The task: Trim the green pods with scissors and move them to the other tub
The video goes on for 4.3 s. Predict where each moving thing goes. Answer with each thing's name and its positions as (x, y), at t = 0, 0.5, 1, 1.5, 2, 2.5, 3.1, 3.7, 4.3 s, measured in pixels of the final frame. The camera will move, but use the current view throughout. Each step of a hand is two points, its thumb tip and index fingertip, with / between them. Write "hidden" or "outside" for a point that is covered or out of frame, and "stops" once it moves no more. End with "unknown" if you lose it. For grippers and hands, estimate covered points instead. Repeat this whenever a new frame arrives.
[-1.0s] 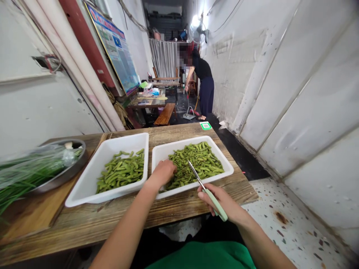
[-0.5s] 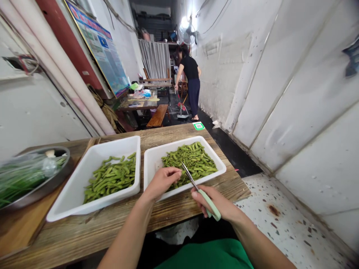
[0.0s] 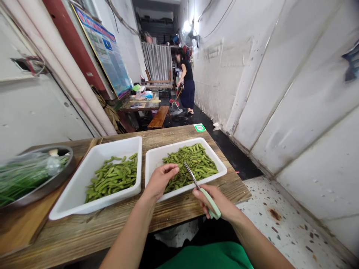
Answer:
green bean pod: (176, 170) (183, 175) (134, 167) hidden hidden hidden hidden hidden hidden
green bean pod: hidden hidden hidden hidden (167, 169) (180, 175) (174, 168) (182, 175) hidden
left hand: (181, 169)/(180, 167) (186, 170)/(183, 172) (141, 167)/(138, 162) (164, 181)/(165, 184) (172, 171)/(173, 173) (184, 175)/(185, 175) (180, 167)/(175, 164) (185, 170)/(183, 168) (164, 169)/(170, 164)

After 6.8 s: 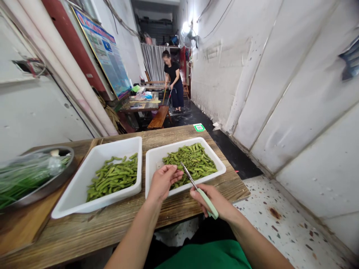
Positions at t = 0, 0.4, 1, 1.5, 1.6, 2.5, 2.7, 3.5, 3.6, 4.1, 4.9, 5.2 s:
green bean pod: hidden hidden hidden hidden hidden hidden hidden (177, 172) (179, 174) (177, 167) (183, 179) hidden
left hand: (178, 165)/(175, 168) (183, 167)/(179, 171) (179, 164)/(177, 167) (182, 171)/(177, 170) (182, 170)/(179, 170) (156, 174)/(156, 178) (169, 179)/(165, 183) (182, 171)/(181, 176) (184, 174)/(183, 178) (180, 166)/(178, 164) (183, 172)/(181, 172) (133, 167)/(131, 162)

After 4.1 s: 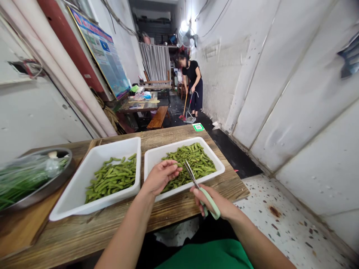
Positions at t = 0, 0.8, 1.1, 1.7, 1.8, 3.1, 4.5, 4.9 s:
green bean pod: (176, 167) (181, 180) hidden hidden hidden hidden hidden hidden
green bean pod: hidden hidden hidden hidden (170, 168) (176, 173) hidden hidden
left hand: (179, 167)/(176, 164) (181, 173)/(179, 173) (131, 168)/(129, 163) (170, 178)/(171, 177) (175, 172)/(176, 169) (183, 170)/(181, 169) (162, 181)/(165, 182) (164, 176)/(166, 176)

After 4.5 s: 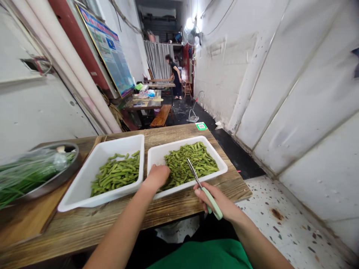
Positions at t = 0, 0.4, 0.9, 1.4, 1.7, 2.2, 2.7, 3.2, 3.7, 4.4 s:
green bean pod: hidden hidden (177, 169) (181, 173) (182, 174) (180, 172) (179, 165) (184, 171) hidden hidden
left hand: (165, 178)/(168, 179) (166, 173)/(168, 173) (179, 168)/(179, 167) (187, 171)/(186, 172) (187, 172)/(186, 173) (184, 170)/(182, 170) (182, 163)/(178, 162) (186, 167)/(182, 169) (130, 163)/(127, 157) (166, 175)/(169, 173)
right hand: (196, 191)/(194, 192) (194, 191)/(195, 195) (193, 189)/(195, 198) (191, 191)/(196, 199) (191, 189)/(196, 200) (190, 189)/(195, 197) (194, 188)/(193, 195) (192, 189)/(197, 198) (194, 189)/(194, 192) (193, 193)/(194, 196)

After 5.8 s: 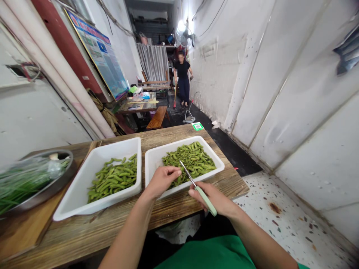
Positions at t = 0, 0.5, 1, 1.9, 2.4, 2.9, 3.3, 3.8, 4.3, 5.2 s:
left hand: (183, 172)/(184, 173) (178, 167)/(174, 167) (180, 169)/(175, 172) (165, 176)/(167, 178) (164, 172)/(168, 171) (163, 172)/(166, 175) (163, 173)/(165, 175) (179, 168)/(180, 166) (180, 169)/(180, 167) (179, 167)/(173, 168)

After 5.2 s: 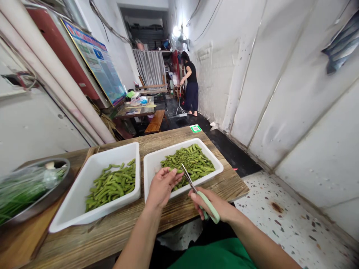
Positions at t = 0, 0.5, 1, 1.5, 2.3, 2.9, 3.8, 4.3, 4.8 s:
green bean pod: (174, 173) (180, 177) (130, 164) hidden hidden hidden hidden hidden hidden
green bean pod: hidden hidden hidden hidden (177, 176) (175, 169) (168, 176) hidden hidden
left hand: (178, 171)/(172, 172) (182, 171)/(174, 173) (140, 177)/(139, 169) (170, 179)/(173, 177) (183, 176)/(180, 174) (180, 172)/(178, 165) (171, 173)/(172, 170) (168, 181)/(168, 185) (171, 164)/(172, 165)

